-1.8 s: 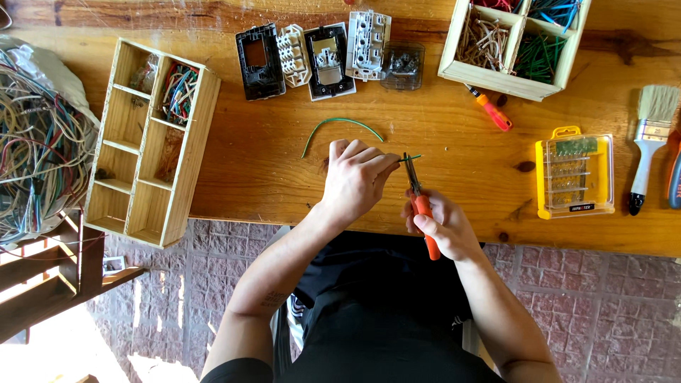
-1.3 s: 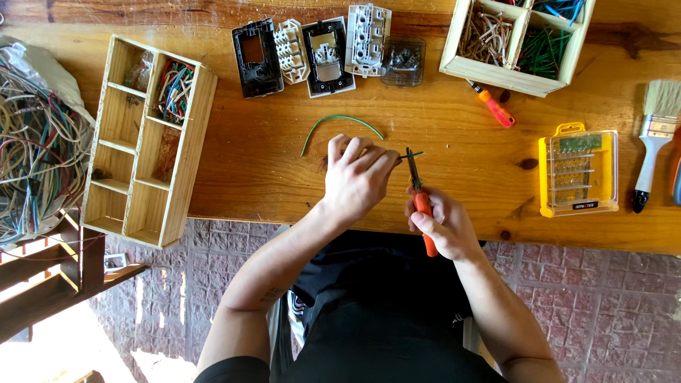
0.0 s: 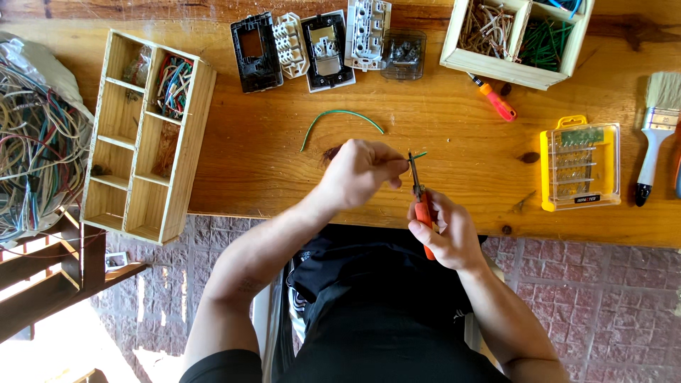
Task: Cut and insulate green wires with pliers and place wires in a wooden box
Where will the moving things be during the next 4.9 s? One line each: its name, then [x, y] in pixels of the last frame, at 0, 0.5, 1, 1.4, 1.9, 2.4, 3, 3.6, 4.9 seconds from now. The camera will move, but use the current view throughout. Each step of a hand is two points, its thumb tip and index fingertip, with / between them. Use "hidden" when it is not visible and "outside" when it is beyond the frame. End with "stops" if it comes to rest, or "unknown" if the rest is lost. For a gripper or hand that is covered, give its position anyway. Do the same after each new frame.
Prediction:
orange-handled cutting pliers: [421, 203] [422, 206] [419, 204] [436, 168] [448, 152] stops
short green wire: [411, 159] [409, 161] [408, 159] [390, 143] [412, 164] [413, 172] [415, 173] [416, 175] [402, 178]
left hand: [403, 165]/[404, 170] [396, 162]/[397, 163] [399, 159]/[397, 160] [391, 148]/[390, 142] [407, 162]/[403, 161] [408, 173]/[403, 171] [409, 174]/[404, 173] [411, 176]/[405, 174] [392, 179]/[387, 178]
right hand: [411, 222]/[414, 194] [412, 224]/[414, 197] [411, 224]/[410, 199] [422, 191]/[451, 152] [429, 158]/[415, 163] [422, 171]/[421, 180] [426, 174]/[424, 177] [430, 179]/[428, 178] [421, 181]/[419, 171]

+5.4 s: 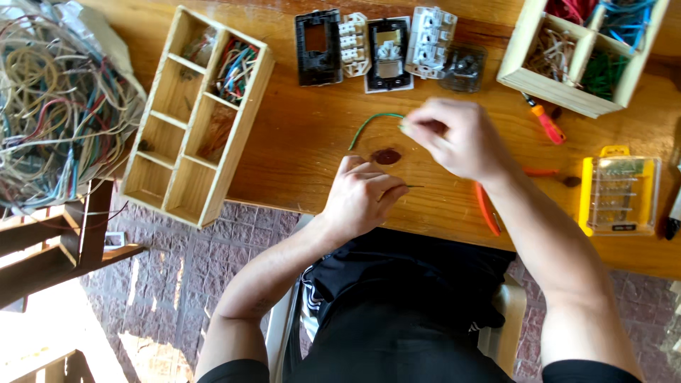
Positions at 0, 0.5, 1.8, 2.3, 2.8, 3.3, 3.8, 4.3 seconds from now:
orange-handled cutting pliers: [488, 202] [488, 202] [488, 202] [488, 202] [488, 202] [488, 202] [511, 184] [489, 213]
short green wire: [410, 186] [389, 192] [466, 187] [474, 175] hidden hidden hidden hidden
curved green wire: [373, 116] [373, 116] [373, 116] [373, 116] [373, 116] [396, 125] [403, 134] [433, 155]
left hand: [407, 187]/[401, 186] [389, 191]/[383, 193] [458, 187]/[446, 187] [455, 171]/[439, 181] [470, 153]/[469, 123] [400, 131]/[404, 114] [409, 134]/[407, 134] [443, 162]/[439, 157]
right hand: [403, 125]/[404, 127] [272, 66]/[290, 81] [483, 186]/[481, 195] [498, 186]/[497, 180] [578, 111]/[573, 121] [566, 128]/[569, 134] [478, 206]/[520, 170] [471, 218]/[451, 216]

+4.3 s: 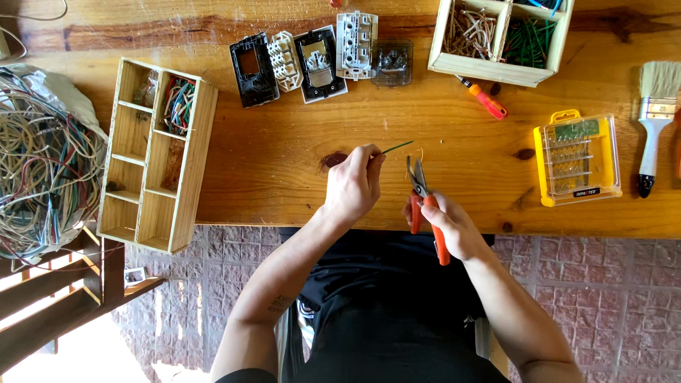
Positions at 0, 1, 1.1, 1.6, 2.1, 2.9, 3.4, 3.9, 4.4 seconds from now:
orange-handled cutting pliers: [424, 199] [424, 185] [424, 186] [429, 183] [431, 180] [423, 188] [425, 193] [423, 193] [434, 196]
curved green wire: [387, 150] [402, 156] [403, 155] [376, 181] [368, 169] [410, 150] [365, 210] [352, 216] [351, 168]
left hand: [381, 156]/[378, 152] [393, 157]/[394, 158] [393, 155]/[396, 154] [377, 146]/[378, 155] [396, 185]/[418, 166] [404, 156]/[400, 160] [405, 157]/[403, 165] [399, 161]/[393, 159] [385, 151]/[385, 153]
right hand: [417, 206]/[405, 206] [414, 189]/[411, 201] [414, 189]/[409, 198] [420, 189]/[416, 191] [423, 181]/[416, 195] [414, 194]/[415, 187] [416, 198]/[418, 188] [411, 203]/[420, 191] [421, 209]/[435, 190]

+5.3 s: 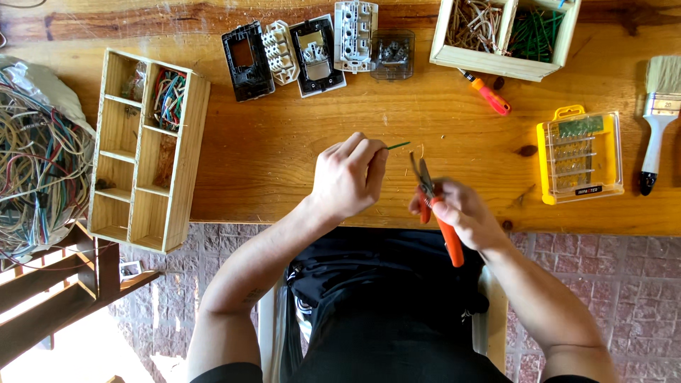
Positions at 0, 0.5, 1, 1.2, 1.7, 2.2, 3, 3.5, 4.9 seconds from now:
orange-handled cutting pliers: [433, 201] [422, 191] stops
curved green wire: [392, 147] [404, 159] [404, 159] [404, 157] [405, 155] [362, 213] [376, 228] [377, 224] [335, 131]
left hand: [382, 153]/[384, 153] [399, 160]/[396, 162] [399, 160]/[397, 160] [400, 160]/[397, 160] [400, 157]/[399, 157] [397, 153]/[398, 160] [398, 151]/[391, 159] [395, 150]/[392, 157] [389, 150]/[393, 153]
right hand: [431, 205]/[416, 194] [421, 192]/[404, 190] [418, 189]/[401, 187] [417, 188]/[401, 187] [418, 187]/[402, 187] [413, 190]/[405, 181] stops

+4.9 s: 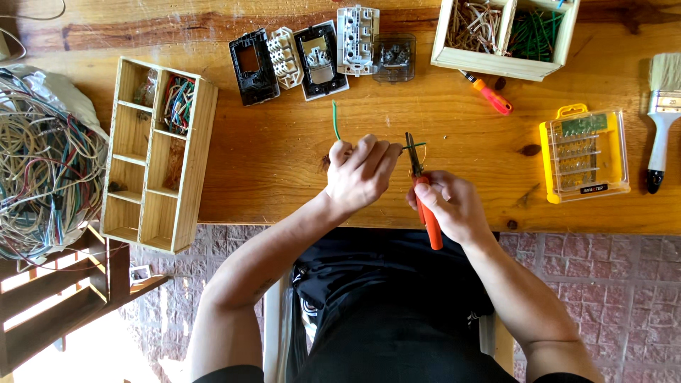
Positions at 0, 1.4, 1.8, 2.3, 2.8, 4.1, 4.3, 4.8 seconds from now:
orange-handled cutting pliers: [421, 186] [443, 151] [441, 142] [441, 142] [441, 142] [440, 204] [438, 198] [435, 196]
curved green wire: [337, 132] [408, 162] [413, 171] [416, 171] [419, 173] [403, 158] [410, 164] [411, 164]
left hand: [391, 150]/[395, 153] [398, 164]/[402, 160] [403, 174]/[408, 170] [407, 173]/[412, 170] [407, 174]/[412, 175] [395, 162]/[396, 163] [403, 167]/[402, 167] [404, 167]/[404, 168]
right hand: [415, 186]/[412, 183] [428, 165]/[429, 139] [425, 168]/[412, 183] [430, 167]/[421, 180] [430, 172]/[421, 180] [435, 220]/[421, 215] [428, 217]/[418, 216] [426, 215]/[417, 214]

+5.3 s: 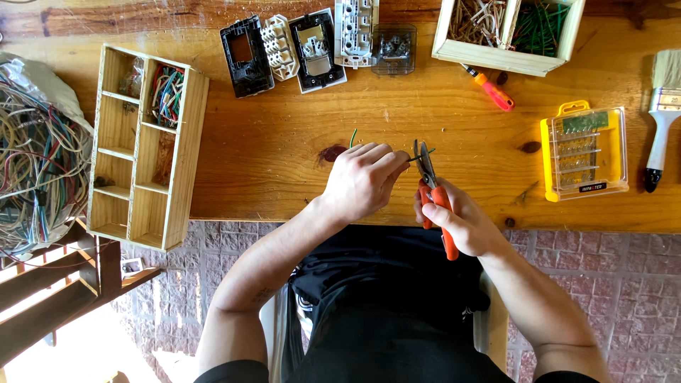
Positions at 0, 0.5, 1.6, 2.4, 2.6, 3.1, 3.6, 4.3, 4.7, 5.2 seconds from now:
orange-handled cutting pliers: [433, 191] [430, 192] [430, 187] [442, 169] [452, 144] [455, 136] stops
curved green wire: [412, 160] [411, 159] [374, 219] [397, 133] [342, 201] [383, 172] [384, 177] stops
left hand: [405, 163]/[404, 164] [402, 160]/[403, 162] [412, 153]/[411, 156] [392, 142]/[396, 148] [389, 146]/[391, 142] [410, 168]/[416, 165] [412, 169]/[419, 171] stops
right hand: [424, 209]/[417, 210] [417, 203]/[415, 206] [414, 201]/[427, 191] [425, 190]/[449, 162] [438, 164]/[470, 125] [428, 165]/[419, 177] [427, 168]/[424, 176] [433, 172]/[430, 173] stops

